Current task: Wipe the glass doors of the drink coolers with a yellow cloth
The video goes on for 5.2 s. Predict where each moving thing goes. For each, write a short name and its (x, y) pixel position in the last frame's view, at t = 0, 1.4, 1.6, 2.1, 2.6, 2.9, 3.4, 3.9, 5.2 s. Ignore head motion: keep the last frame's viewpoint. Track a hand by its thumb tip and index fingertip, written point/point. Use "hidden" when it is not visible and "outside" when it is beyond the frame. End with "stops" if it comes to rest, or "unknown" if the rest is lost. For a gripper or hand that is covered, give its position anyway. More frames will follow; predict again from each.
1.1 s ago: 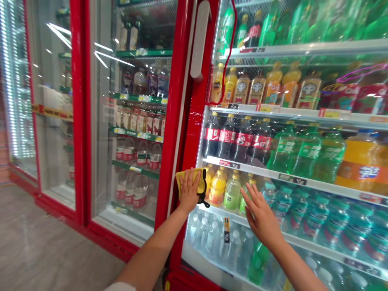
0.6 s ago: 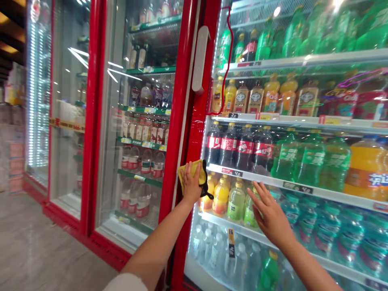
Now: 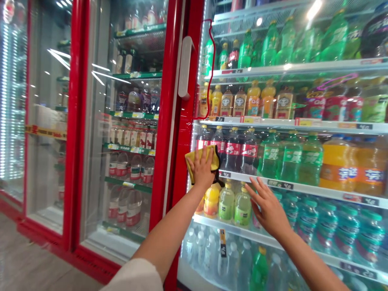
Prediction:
yellow cloth with black trim: (202, 162) (239, 178) (254, 164) (267, 158) (287, 166) (287, 171) (308, 185) (325, 193) outside
left hand: (213, 169)/(212, 150) (248, 184)/(257, 167) (262, 173)/(269, 152) (279, 170)/(284, 146) (306, 181)/(315, 161) (297, 189)/(307, 173) (317, 204)/(339, 189) (331, 211)/(362, 201) outside
right hand: (255, 200)/(244, 185) (322, 210)/(302, 188) (325, 208)/(305, 187) (333, 208)/(317, 186) (343, 211)/(328, 188) (357, 221)/(339, 197) (369, 228)/(350, 203) outside/(377, 205) outside

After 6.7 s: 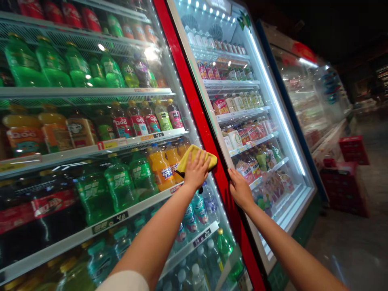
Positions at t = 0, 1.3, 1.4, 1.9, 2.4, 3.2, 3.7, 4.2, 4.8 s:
yellow cloth with black trim: (196, 161) (132, 172) (141, 185) (114, 189) (84, 213) outside outside outside outside
left hand: (207, 168)/(210, 155) (153, 176)/(149, 157) (160, 191)/(161, 172) (138, 192)/(136, 172) (111, 214)/(109, 191) (27, 241)/(7, 216) (13, 237)/outside outside outside
right hand: (232, 182)/(226, 169) (199, 183)/(189, 167) (197, 183)/(186, 168) (185, 186)/(173, 168) (159, 197)/(145, 179) (96, 236)/(73, 223) (88, 240)/(68, 226) (83, 247)/(58, 235) (82, 252)/(61, 236)

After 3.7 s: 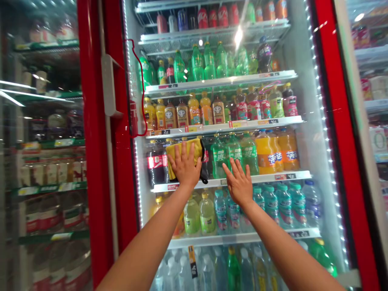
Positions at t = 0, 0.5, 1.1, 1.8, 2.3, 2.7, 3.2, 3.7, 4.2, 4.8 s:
yellow cloth with black trim: (184, 156) (177, 165) (163, 167) (134, 174) (127, 150) (136, 202) (128, 149) (146, 137) (160, 141) (146, 137)
left hand: (203, 159)/(199, 144) (191, 170)/(190, 154) (172, 175)/(175, 159) (147, 172)/(140, 158) (140, 151)/(132, 138) (149, 205)/(145, 189) (137, 149)/(130, 140) (154, 140)/(148, 124) (167, 145)/(162, 130) (160, 137)/(150, 124)
right hand: (228, 178)/(223, 164) (226, 180)/(224, 167) (228, 183)/(225, 168) (187, 189)/(178, 177) (187, 189)/(177, 177) (189, 189)/(178, 177) (188, 189)/(177, 178) (187, 189)/(177, 177) (187, 188)/(178, 176) (187, 188)/(178, 181)

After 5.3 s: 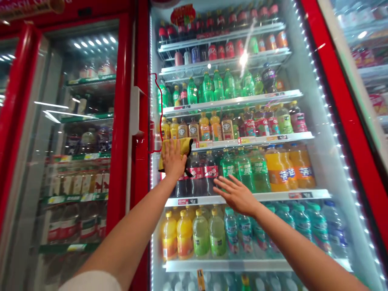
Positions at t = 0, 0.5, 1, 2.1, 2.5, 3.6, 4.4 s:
yellow cloth with black trim: (176, 153) (198, 153) (219, 153) (241, 142) (244, 171) (229, 154) (269, 140)
left hand: (187, 155)/(182, 141) (209, 159)/(207, 144) (229, 163)/(232, 147) (249, 155)/(252, 138) (248, 184)/(257, 168) (244, 160)/(238, 143) (277, 149)/(280, 132)
right hand: (224, 196)/(212, 188) (264, 168)/(255, 156) (282, 166)/(269, 152) (311, 172)/(297, 157) (295, 176)/(282, 162) (298, 187)/(277, 171) (319, 164)/(302, 150)

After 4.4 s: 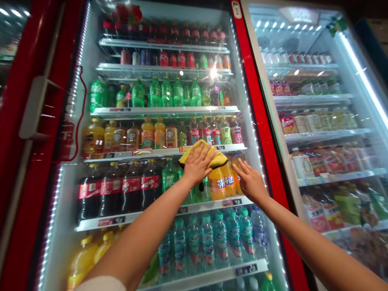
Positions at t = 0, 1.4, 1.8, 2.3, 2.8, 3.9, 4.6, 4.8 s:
yellow cloth with black trim: (203, 155) (214, 128) (225, 133) (241, 137) (248, 126) (228, 153) (247, 128) (250, 130)
left hand: (210, 165)/(212, 148) (226, 137)/(226, 122) (235, 144)/(237, 129) (252, 150)/(255, 136) (260, 137)/(263, 123) (236, 162)/(241, 146) (255, 134)/(261, 128) (259, 135)/(266, 126)
right hand: (243, 179)/(232, 165) (250, 174)/(238, 167) (265, 165)/(253, 159) (276, 161)/(263, 153) (291, 149)/(279, 139) (267, 169)/(259, 157) (272, 148)/(265, 140) (278, 131)/(271, 121)

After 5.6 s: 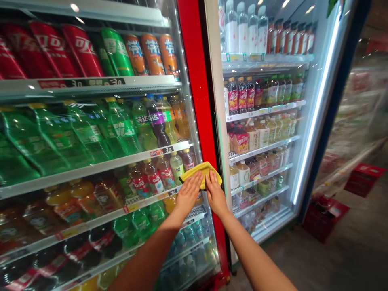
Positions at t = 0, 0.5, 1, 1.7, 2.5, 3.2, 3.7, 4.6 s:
yellow cloth with black trim: (201, 175) (203, 176) (206, 182) (206, 172) (185, 193) (174, 193) (159, 197) (135, 222)
left hand: (200, 191)/(204, 175) (201, 198)/(203, 180) (183, 221)/(186, 201) (168, 217)/(166, 197) (145, 225)/(142, 203) (124, 236)/(116, 216) (95, 248)/(84, 229) (40, 276)/(54, 247)
right hand: (210, 191)/(206, 175) (213, 189)/(204, 174) (196, 192)/(195, 178) (201, 183)/(190, 177) (180, 204)/(168, 198) (168, 205)/(153, 200) (153, 210)/(137, 203) (129, 232)/(110, 225)

